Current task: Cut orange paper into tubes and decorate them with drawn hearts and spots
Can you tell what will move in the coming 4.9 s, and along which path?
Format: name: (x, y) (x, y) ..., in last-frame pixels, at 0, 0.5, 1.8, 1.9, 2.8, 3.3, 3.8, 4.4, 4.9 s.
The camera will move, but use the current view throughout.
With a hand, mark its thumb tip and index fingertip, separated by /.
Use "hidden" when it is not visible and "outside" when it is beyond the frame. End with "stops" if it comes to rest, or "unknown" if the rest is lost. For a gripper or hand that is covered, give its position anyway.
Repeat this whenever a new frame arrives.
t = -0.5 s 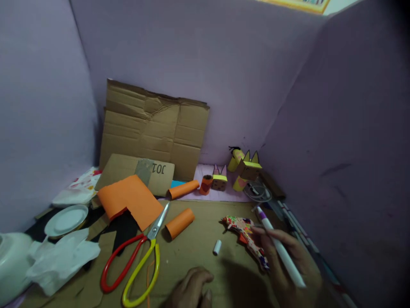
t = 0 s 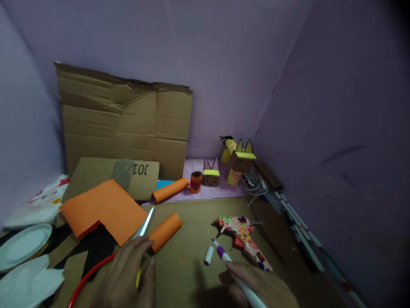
orange paper tube with a drawn heart: (195, 182) (195, 182) (210, 232) (216, 234) (210, 262) (219, 274) (219, 272) stops
white marker with purple tip: (238, 278) hidden (239, 249) (246, 253) (292, 274) (284, 281) (273, 282) stops
short plain orange paper tube: (165, 232) (167, 217) hidden hidden (164, 221) stops

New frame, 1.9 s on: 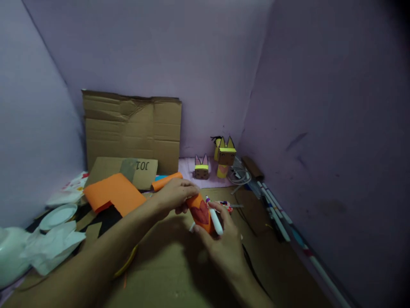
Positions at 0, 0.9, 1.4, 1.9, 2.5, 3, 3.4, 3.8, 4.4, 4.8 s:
orange paper tube with a drawn heart: (201, 213) (192, 233) (197, 240) (197, 240) (197, 238) (196, 239) (196, 239) (196, 239) (187, 226) (188, 227)
white marker with purple tip: (215, 218) (233, 218) (229, 224) (223, 227) (225, 227) (224, 226) (234, 225) (230, 227) (222, 215) (221, 216)
left hand: (196, 192)/(198, 195) (188, 243)/(191, 243) (193, 249)/(198, 253) (195, 249)/(199, 252) (195, 248)/(202, 247) (195, 247)/(199, 249) (196, 248)/(200, 247) (195, 249)/(200, 246) (188, 238)/(190, 230) (190, 241)/(192, 228)
right hand: (198, 225)/(206, 205) (228, 214)/(221, 211) (222, 222)/(214, 222) (216, 226)/(209, 224) (216, 227)/(209, 225) (216, 226)/(210, 228) (227, 222)/(218, 224) (222, 222)/(215, 223) (211, 211)/(212, 204) (207, 217)/(210, 204)

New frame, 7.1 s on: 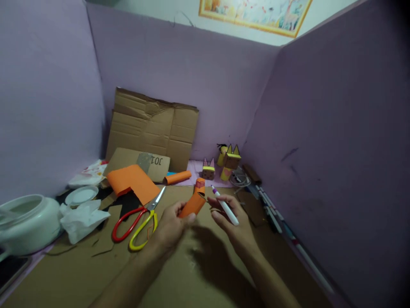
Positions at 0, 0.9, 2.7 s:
white marker with purple tip: (225, 206) (224, 212) (234, 210)
short plain orange paper tube: (192, 207) (206, 225) (184, 185)
left hand: (197, 213)/(195, 204) (208, 238)/(204, 222) unknown
right hand: (212, 211)/(217, 202) (211, 218)/(215, 205) (222, 209)/(223, 202)

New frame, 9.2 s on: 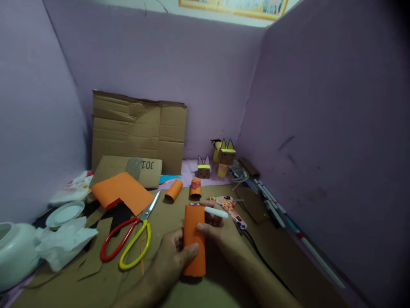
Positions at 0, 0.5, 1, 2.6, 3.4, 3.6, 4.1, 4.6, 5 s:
white marker with purple tip: (211, 210) (211, 217) (208, 227) (221, 229) (226, 209) (213, 217) (217, 216) (211, 232) (210, 231)
long orange paper tube: (194, 240) (197, 235) (193, 247) (196, 235) (189, 235) (196, 248) stops
left hand: (202, 245)/(202, 236) (196, 242)/(199, 226) (187, 240)/(192, 237) (180, 232)/(191, 221) (195, 241)/(194, 229) (205, 255)/(204, 245) (206, 257)/(205, 250) (184, 237)/(193, 229) (186, 239)/(195, 230)
right hand: (195, 229)/(202, 204) (204, 250)/(204, 214) (195, 255)/(196, 227) (207, 256)/(205, 209) (215, 216)/(215, 200) (198, 236)/(202, 208) (200, 233)/(205, 206) (201, 255)/(198, 227) (201, 252)/(197, 225)

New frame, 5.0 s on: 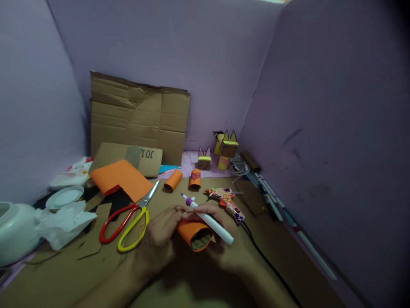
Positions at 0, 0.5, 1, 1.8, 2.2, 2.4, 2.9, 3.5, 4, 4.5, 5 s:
white marker with purple tip: (208, 219) (210, 216) (220, 204) (230, 204) (228, 204) (228, 204) (225, 205) (228, 204) (230, 203) (229, 203) (234, 204)
long orange paper tube: (193, 233) (191, 224) (193, 231) (190, 227) stops
left hand: (183, 226)/(192, 218) (192, 239)/(195, 236) (204, 239)/(201, 235) (203, 237)/(198, 232) stops
right hand: (197, 239)/(195, 212) (195, 234)/(197, 208) (208, 202)/(209, 192) (221, 198)/(217, 199) (219, 201)/(215, 201) (218, 200)/(214, 200) (217, 202)/(213, 199) (219, 198)/(215, 203) (222, 198)/(218, 200) (220, 198)/(216, 200) (227, 196)/(220, 203)

